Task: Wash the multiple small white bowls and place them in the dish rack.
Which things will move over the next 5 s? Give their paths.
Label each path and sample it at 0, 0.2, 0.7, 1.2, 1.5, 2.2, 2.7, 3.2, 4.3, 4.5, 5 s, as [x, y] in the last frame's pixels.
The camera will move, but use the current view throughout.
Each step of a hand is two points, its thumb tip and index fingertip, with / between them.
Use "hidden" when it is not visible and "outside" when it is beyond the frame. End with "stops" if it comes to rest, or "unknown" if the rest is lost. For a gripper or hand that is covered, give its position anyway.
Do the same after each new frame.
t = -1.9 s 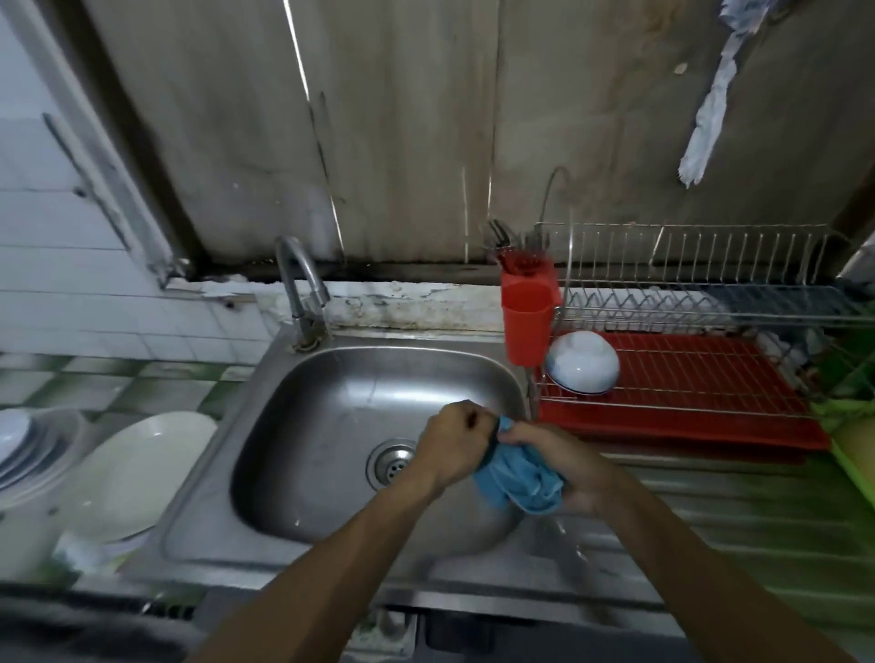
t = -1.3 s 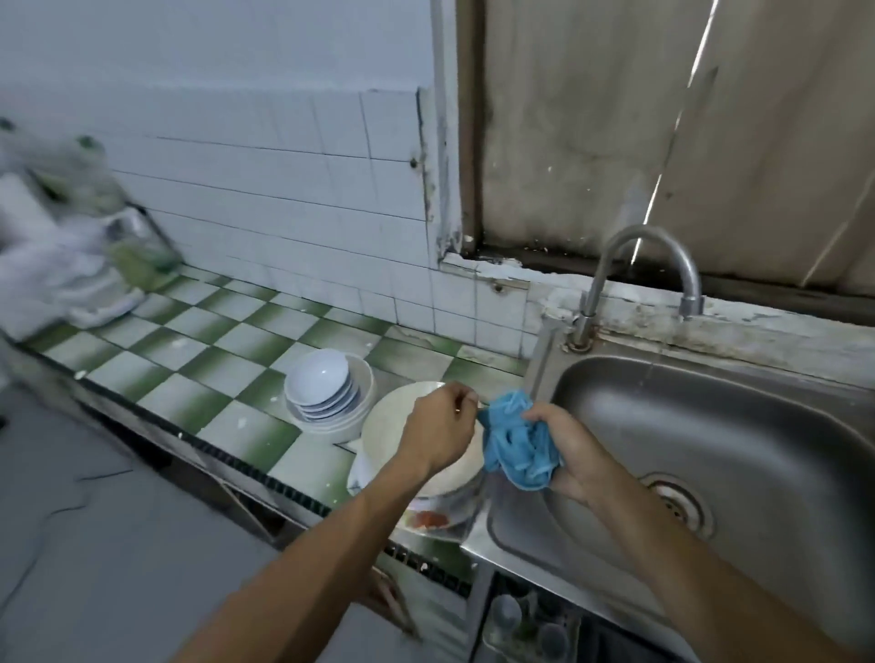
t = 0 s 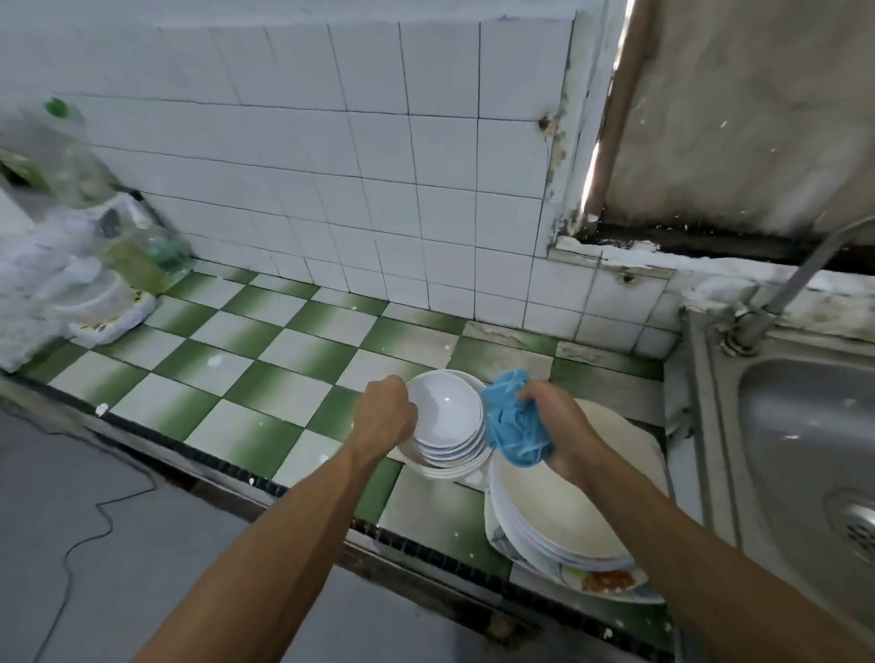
blue cloth: [513, 417] [513, 426] [522, 426] [508, 382] [596, 383] [569, 359] [617, 343] [645, 398] [680, 426] [737, 403] [654, 373]
small white bowl with blue rim: [443, 407] [442, 407] [450, 381] [516, 381] [530, 374] [561, 411] [584, 406] [607, 400] [596, 400] [594, 385] [611, 426]
left hand: [397, 404]/[392, 403] [410, 381]/[397, 384] [462, 389]/[433, 359] [499, 340]/[516, 372] [500, 324]/[526, 365] [559, 341]/[584, 358] [574, 347]/[607, 362] [592, 322]/[605, 347] [595, 350]/[605, 371] [584, 353]/[596, 362] [592, 342]/[621, 367]
right hand: [516, 402]/[511, 393] [515, 409]/[511, 403] [529, 409]/[524, 401] [469, 461]/[487, 361] [527, 388]/[537, 364] [587, 347]/[570, 329] [586, 383]/[565, 343] [674, 337]/[650, 382] [665, 342]/[637, 355] [715, 373]/[692, 381] [670, 336]/[619, 336]

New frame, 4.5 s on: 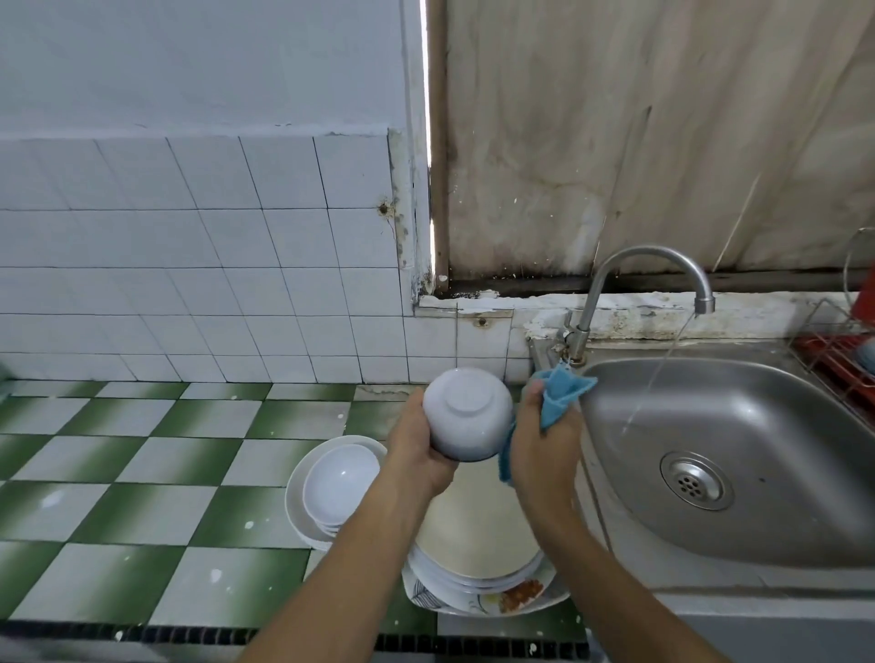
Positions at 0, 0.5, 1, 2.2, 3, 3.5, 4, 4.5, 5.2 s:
blue cloth: [555, 396] [495, 388] [456, 403] [538, 486] outside outside outside outside outside
small white bowl with blue rim: [867, 355] [867, 355] [867, 355] [867, 355] [867, 355] [867, 355] [867, 355] [867, 355] outside
small white bowl with blue rim: [468, 413] [485, 443] [468, 460] [534, 424] outside outside outside outside outside
left hand: [448, 386]/[461, 391] [450, 375]/[477, 390] [475, 387]/[498, 388] [501, 390]/[522, 396] outside outside outside outside outside
right hand: [533, 377]/[526, 388] [497, 357]/[465, 365] [457, 403]/[449, 358] [567, 383]/[548, 400] outside outside outside outside outside

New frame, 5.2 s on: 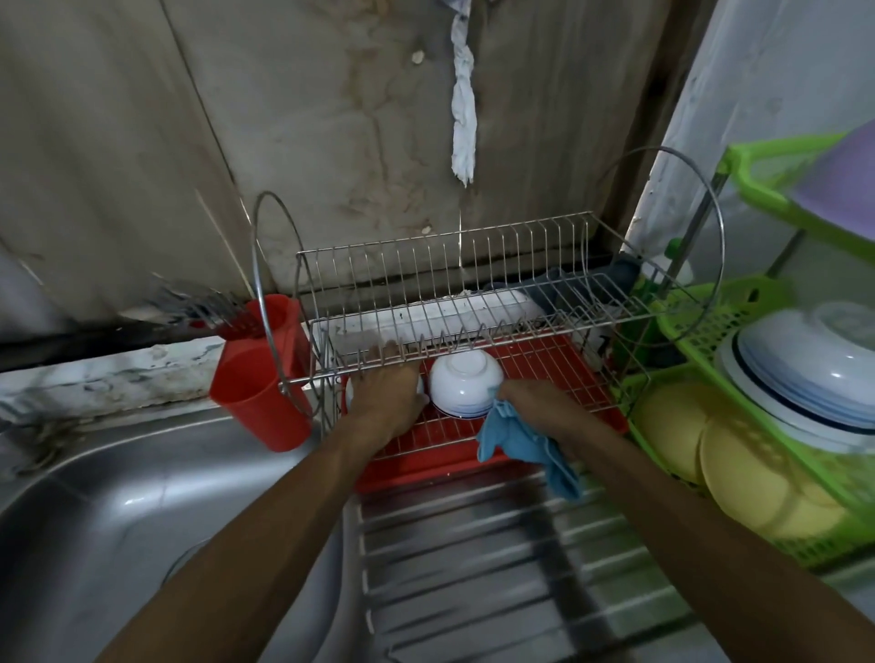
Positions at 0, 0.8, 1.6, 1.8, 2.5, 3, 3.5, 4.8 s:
blue cloth: [526, 444] [369, 604] outside outside outside outside outside outside
small white bowl with blue rim: [376, 394] [402, 382] stops
left hand: [426, 400]/[414, 364] [322, 504]/[324, 510] outside outside outside outside outside outside
right hand: [499, 393]/[497, 408] [299, 565]/[300, 574] outside outside outside outside outside outside

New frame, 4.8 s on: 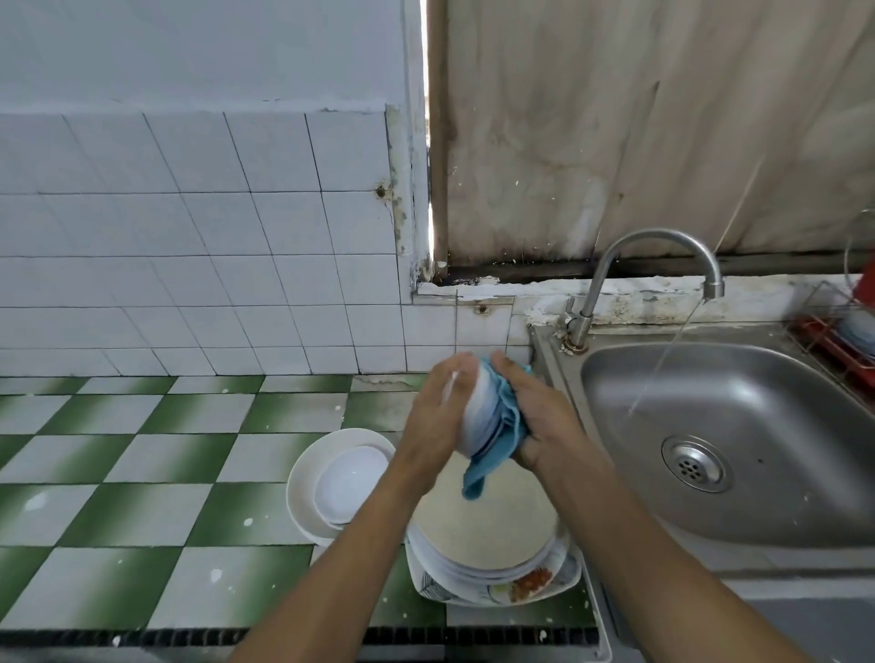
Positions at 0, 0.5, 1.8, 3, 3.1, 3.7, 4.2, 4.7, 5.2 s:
blue cloth: [498, 429] [476, 470] [518, 397] [504, 457] [485, 448] [506, 444] [525, 418] [465, 432] [491, 420]
small white bowl with blue rim: [477, 407] [472, 423] [499, 433] [507, 407] [511, 405] [485, 415] [481, 403] [476, 464] [455, 403]
left hand: [466, 353]/[475, 361] [480, 374]/[501, 430] [474, 375]/[489, 387] [500, 362]/[516, 384] [499, 366]/[508, 397] [470, 370]/[504, 407] [469, 394]/[479, 400] [448, 348]/[490, 374] [442, 382]/[459, 385]
right hand: [482, 351]/[475, 370] [478, 487]/[470, 407] [526, 356]/[502, 341] [508, 384]/[497, 406] [456, 458]/[466, 411] [459, 452]/[483, 454] [493, 416]/[520, 385] [468, 372]/[460, 341] [509, 400]/[528, 372]

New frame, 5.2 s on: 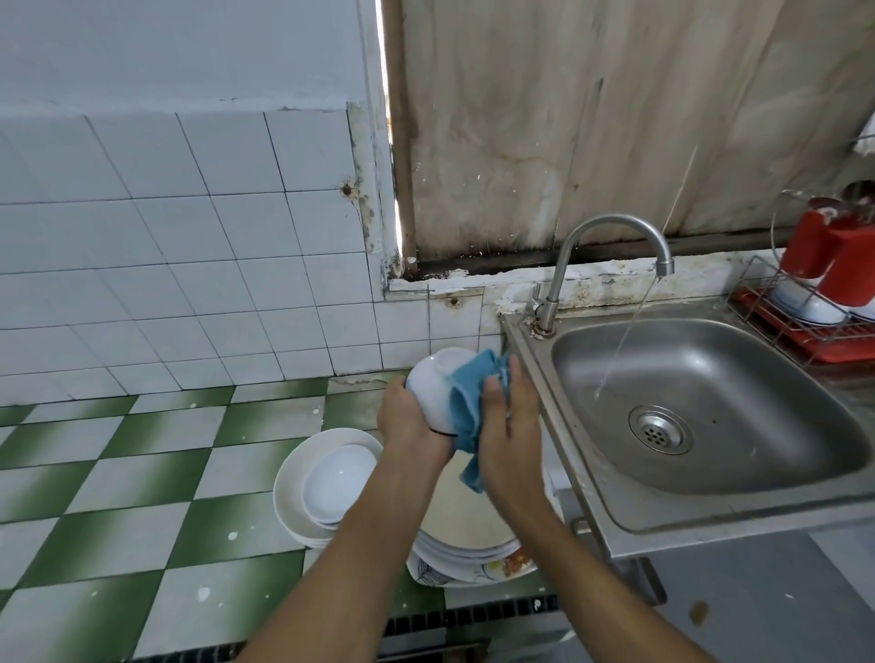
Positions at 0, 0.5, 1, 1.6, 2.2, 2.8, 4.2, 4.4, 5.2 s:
blue cloth: [474, 403] [456, 389] [499, 437] [488, 424] [716, 442] outside outside outside outside
small white bowl with blue rim: [865, 310] [865, 310] [865, 310] [865, 310] [865, 310] [865, 310] [865, 310] [865, 310] outside
small white bowl with blue rim: [440, 390] [466, 440] [477, 416] [478, 413] [738, 397] outside outside stops
left hand: [424, 372]/[439, 375] [449, 360]/[473, 375] [468, 360]/[487, 357] [424, 351]/[493, 406] [771, 452]/[691, 358] outside outside outside outside
right hand: [491, 382]/[505, 354] [431, 358]/[437, 363] [477, 355]/[471, 370] [464, 431]/[470, 416] [760, 379]/[727, 394] outside outside outside outside

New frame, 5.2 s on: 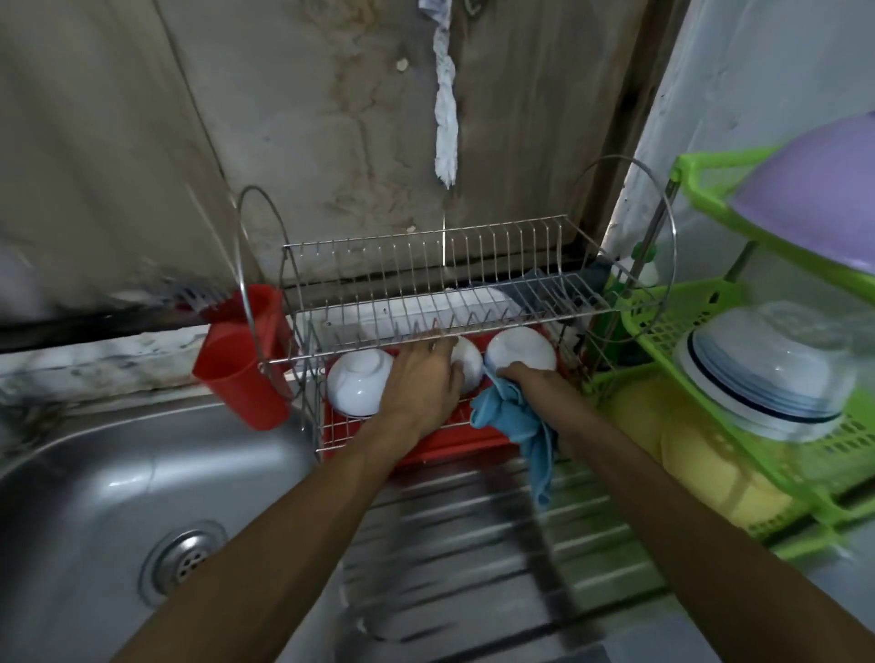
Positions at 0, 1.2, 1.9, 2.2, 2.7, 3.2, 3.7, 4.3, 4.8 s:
blue cloth: [517, 427] outside outside outside outside outside outside outside outside
left hand: [453, 364]/[448, 337] outside outside outside outside outside outside outside outside
right hand: [497, 368]/[489, 390] outside outside outside outside outside outside outside outside

